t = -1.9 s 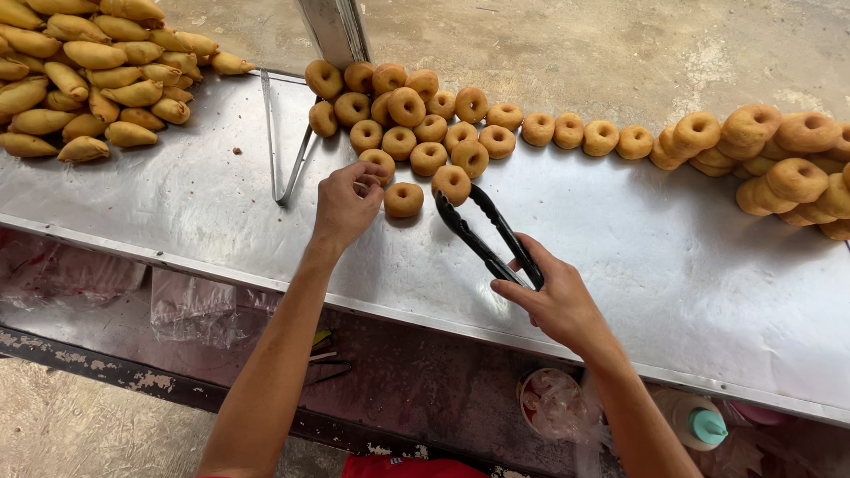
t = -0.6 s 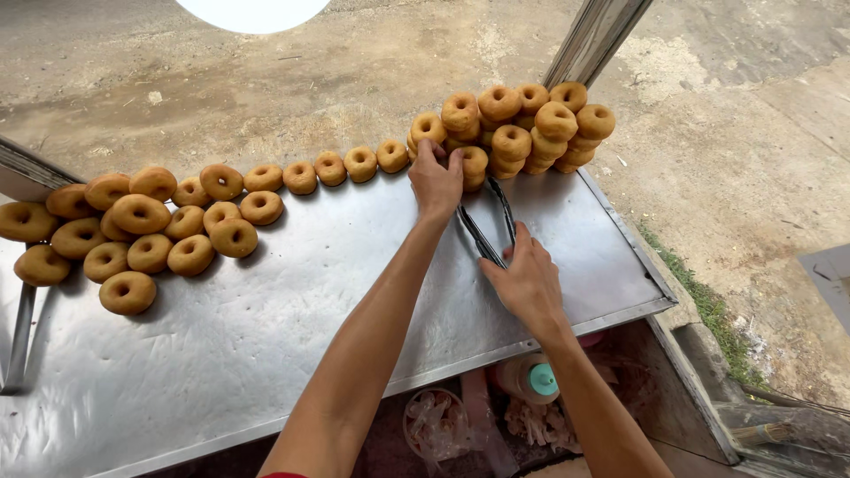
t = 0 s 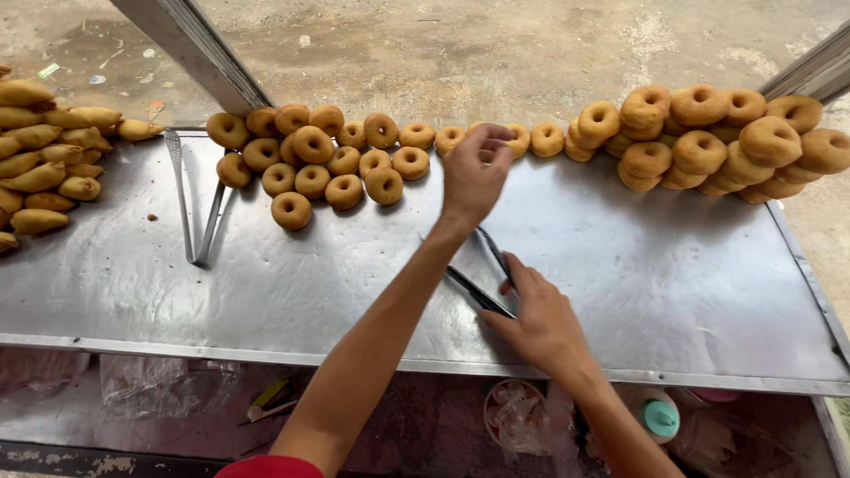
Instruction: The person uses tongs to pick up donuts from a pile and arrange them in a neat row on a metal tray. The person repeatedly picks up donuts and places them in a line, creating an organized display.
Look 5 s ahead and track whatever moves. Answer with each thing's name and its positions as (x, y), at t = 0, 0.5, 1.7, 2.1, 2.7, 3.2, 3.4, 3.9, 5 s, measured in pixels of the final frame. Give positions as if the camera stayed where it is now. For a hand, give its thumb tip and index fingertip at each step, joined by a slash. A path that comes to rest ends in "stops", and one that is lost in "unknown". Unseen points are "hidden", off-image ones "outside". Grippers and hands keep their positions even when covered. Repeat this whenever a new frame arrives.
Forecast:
black tongs: (483, 278) (393, 228) (572, 268) (635, 260) (638, 238) (515, 256) (453, 199) (407, 189) (591, 229)
golden ring donut: (384, 186) (367, 181) (547, 207) (617, 190) (604, 156) stops
golden ring donut: (344, 191) (344, 191) (544, 231) (604, 214) (606, 176) stops
golden ring donut: (410, 163) (410, 163) (410, 163) (410, 163) (410, 163) (410, 163) (410, 163) (380, 148) (573, 156)
golden ring donut: (376, 163) (376, 163) (376, 163) (376, 163) (376, 163) (376, 163) (376, 163) (376, 163) (574, 177)
left hand: (505, 147)/(509, 137) (289, 174)/(294, 167) (542, 198)/(529, 195) (608, 179)/(590, 177) (594, 150)/(579, 153) (504, 155)/(499, 149) (381, 166)/(379, 160) (349, 150)/(348, 149) (569, 149)/(553, 146)
right hand: (485, 317)/(511, 257) (397, 272)/(426, 220) (572, 317)/(611, 266) (631, 304)/(682, 262) (630, 279)/(684, 239) (510, 303)/(548, 250) (463, 245)/(485, 197) (411, 234)/(437, 187) (580, 266)/(632, 226)

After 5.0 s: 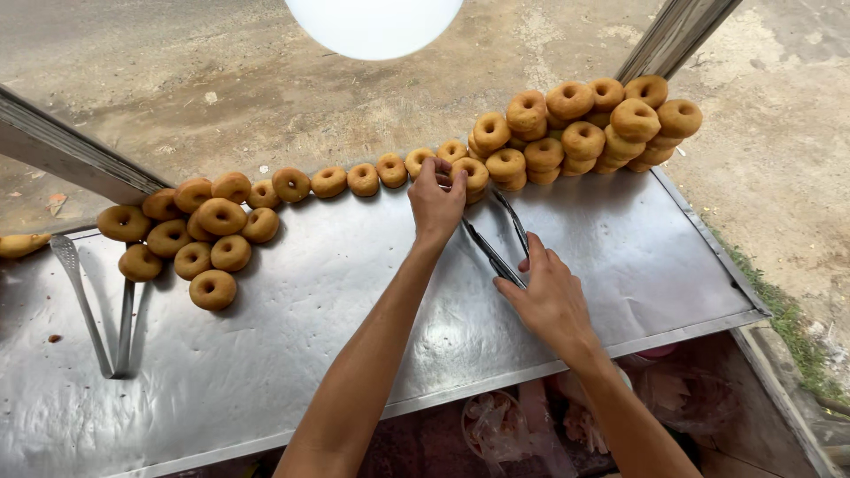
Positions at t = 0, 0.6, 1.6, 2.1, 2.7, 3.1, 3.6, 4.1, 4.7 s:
black tongs: (498, 240) (503, 232) (538, 215) (513, 229) (364, 302) (232, 332) (292, 271) (381, 249) (614, 199)
golden ring donut: (212, 289) (212, 289) (212, 289) (212, 289) (212, 289) (200, 292) (269, 216) (354, 188) (585, 132)
left hand: (463, 169)/(448, 168) (464, 177)/(453, 161) (494, 180)/(490, 174) (460, 182)/(454, 163) (311, 263)/(306, 245) (186, 301)/(178, 300) (261, 216)/(244, 209) (356, 209)/(331, 184) (585, 143)/(566, 122)
right hand: (497, 279)/(534, 229) (500, 278)/(540, 223) (548, 272)/(578, 203) (528, 285)/(556, 218) (384, 350)/(392, 283) (255, 382)/(276, 310) (299, 314)/(328, 256) (382, 296)/(412, 239) (596, 247)/(639, 205)

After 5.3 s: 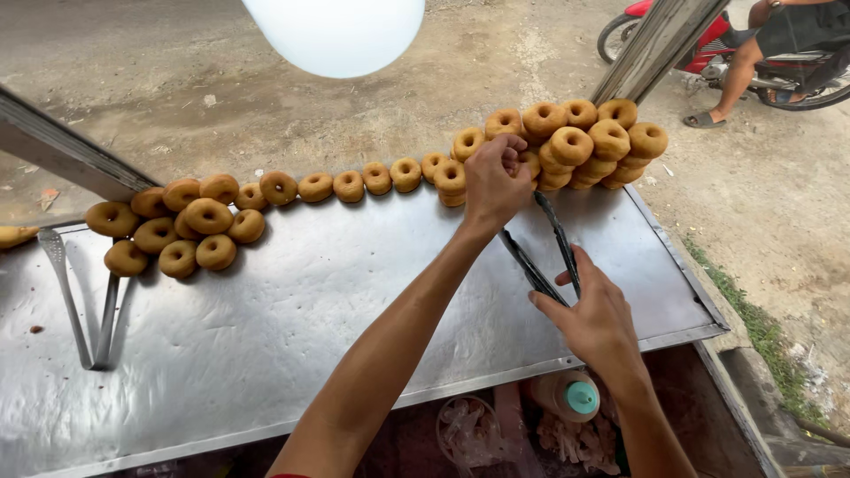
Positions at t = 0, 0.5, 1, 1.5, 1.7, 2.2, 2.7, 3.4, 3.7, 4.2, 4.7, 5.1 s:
black tongs: (542, 250) (369, 281) (246, 295) (199, 296) (195, 302) (415, 288) (553, 220) (543, 223) (552, 229) (543, 236) (322, 291) (232, 276)
golden ring donut: (215, 251) (215, 251) (215, 248) (174, 246) (177, 250) (391, 232) (530, 151) (534, 137) (536, 138) (525, 147) stops
golden ring donut: (178, 259) (178, 259) (178, 259) (179, 264) (181, 269) (394, 252) (529, 172) (531, 159) (530, 161) (520, 166) stops
golden ring donut: (207, 215) (207, 215) (207, 215) (207, 215) (207, 215) (207, 215) (207, 215) (207, 215) (207, 215) (207, 215) (207, 215) (190, 260)
left hand: (527, 160)/(522, 145) (265, 264)/(266, 274) (186, 279)/(182, 269) (156, 256)/(153, 259) (157, 250)/(150, 250) (383, 234)/(375, 230) (525, 156)/(510, 149) (519, 159)/(513, 137) (517, 165)/(514, 135) (500, 164)/(504, 141) (277, 250)/(268, 231) (85, 268)/(79, 252)
right hand: (531, 299)/(571, 252) (377, 323)/(400, 271) (260, 336)/(286, 279) (209, 348)/(243, 286) (194, 347)/(232, 284) (418, 331)/(445, 275) (542, 266)/(585, 219) (537, 265)/(562, 215) (548, 274)/(577, 216) (547, 286)/(576, 228) (337, 340)/(347, 273) (263, 315)/(264, 254)

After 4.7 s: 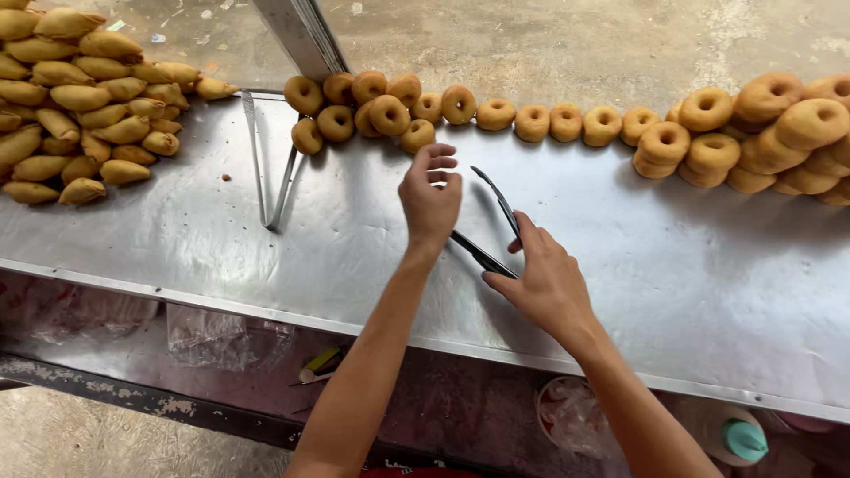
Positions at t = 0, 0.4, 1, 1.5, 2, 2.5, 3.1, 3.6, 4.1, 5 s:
black tongs: (489, 226) (409, 187) (441, 128) (469, 229) (355, 244) (449, 210) (501, 176) (483, 184) (480, 185) (595, 185)
golden ring donut: (389, 114) (369, 161) (304, 227) (304, 227) (313, 209) (409, 157) (427, 146) (427, 146) (427, 146) (563, 141)
golden ring donut: (417, 137) (417, 137) (417, 137) (417, 137) (417, 137) (417, 137) (481, 134) (450, 127) (445, 132) (553, 125)
golden ring donut: hidden hidden (421, 161) (421, 161) (421, 161) (421, 161) (421, 161) (421, 161) (421, 161) (554, 159)
left hand: (453, 173)/(451, 151) (292, 144)/(291, 128) (342, 118)/(347, 91) (341, 152)/(357, 125) (265, 212)/(273, 190) (408, 157)/(401, 150) (412, 159)/(410, 144) (410, 135)/(415, 137) (433, 117)/(421, 118) (547, 94)/(541, 120)
right hand: (491, 278)/(518, 215) (431, 233)/(441, 173) (474, 180)/(461, 99) (480, 285)/(506, 211) (377, 292)/(392, 226) (447, 262)/(484, 201) (496, 219)/(533, 176) (482, 236)/(510, 184) (491, 243)/(516, 180) (599, 230)/(627, 179)

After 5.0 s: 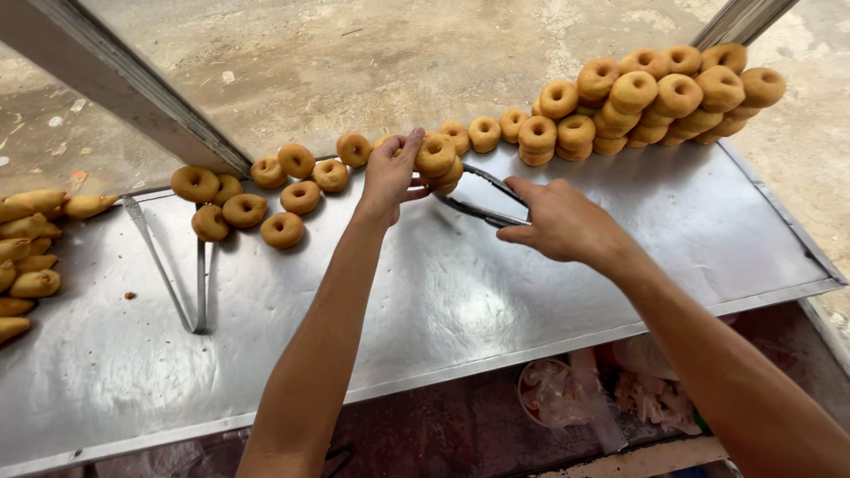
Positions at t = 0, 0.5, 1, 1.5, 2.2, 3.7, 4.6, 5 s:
black tongs: (486, 198) (556, 122) (569, 152) (580, 161) (586, 112) (340, 264) (352, 240) (371, 198)
golden ring donut: (444, 170) (518, 112) (514, 117) (526, 113) hidden hidden hidden hidden
golden ring donut: (434, 154) (511, 97) (507, 100) (525, 94) (534, 89) (533, 99) stops
golden ring donut: (445, 185) (515, 131) (512, 133) hidden hidden hidden hidden hidden
golden ring donut: (282, 230) (282, 230) (282, 230) (282, 230) (282, 230) (282, 230) (301, 183) (303, 179)
left hand: (420, 129)/(424, 151) (490, 80)/(485, 115) (491, 81)/(485, 117) (504, 84)/(501, 111) (513, 98)/(505, 104) (260, 238)/(258, 230) (286, 183)/(282, 172) (285, 184)/(284, 170)
right hand: (501, 236)/(510, 185) (578, 159)/(587, 120) (598, 186)/(597, 123) (614, 200)/(619, 130) (599, 161)/(625, 116) (365, 303)/(372, 241) (369, 279)/(377, 218) (387, 233)/(395, 186)

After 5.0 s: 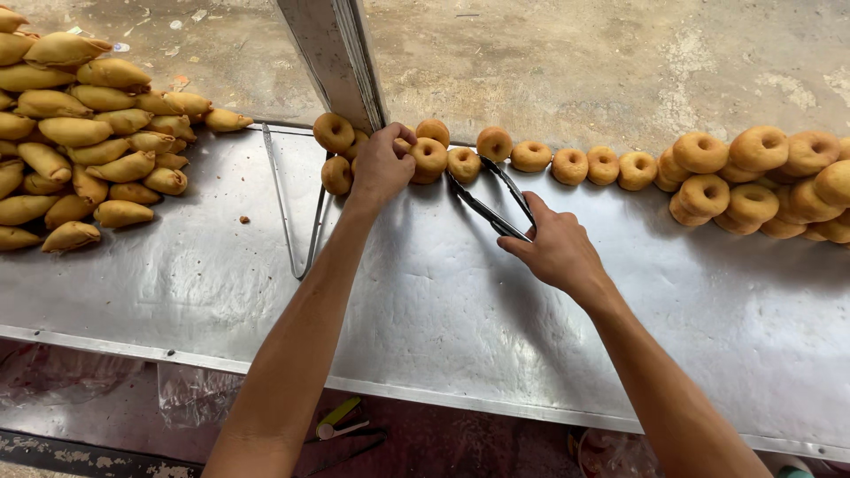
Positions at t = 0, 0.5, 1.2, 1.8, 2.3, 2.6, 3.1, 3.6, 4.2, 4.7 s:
black tongs: (493, 200) (507, 216) (471, 186) (485, 228) (668, 222) (672, 231) (680, 232) (704, 216) (711, 221) (731, 214)
golden ring donut: (426, 158) (428, 158) (443, 171) (458, 184) (648, 173) (646, 158) (647, 159) (647, 159) (647, 159) (689, 157)
golden ring donut: (426, 175) (426, 175) (426, 175) (456, 198) (634, 187) (633, 178) (633, 178) (633, 178) (633, 178) hidden
golden ring donut: (464, 165) (474, 181) (435, 145) (461, 166) (656, 154) (656, 137) (666, 140) (666, 140) (666, 140) (701, 136)
left hand: (407, 157)/(410, 142) (413, 145)/(410, 142) (419, 124)/(412, 150) (444, 156)/(436, 159) (636, 140)/(623, 142) (653, 121)/(617, 131) (630, 136)/(623, 135) (623, 158)/(629, 135) (626, 154)/(627, 134) (667, 136)/(665, 130)
right hand: (498, 241)/(520, 196) (511, 260)/(534, 218) (472, 228)/(493, 180) (495, 273)/(516, 224) (658, 260)/(689, 228) (661, 277)/(708, 236) (680, 284)/(724, 227) (701, 269)/(752, 212) (704, 278)/(766, 213) (716, 273)/(781, 220)

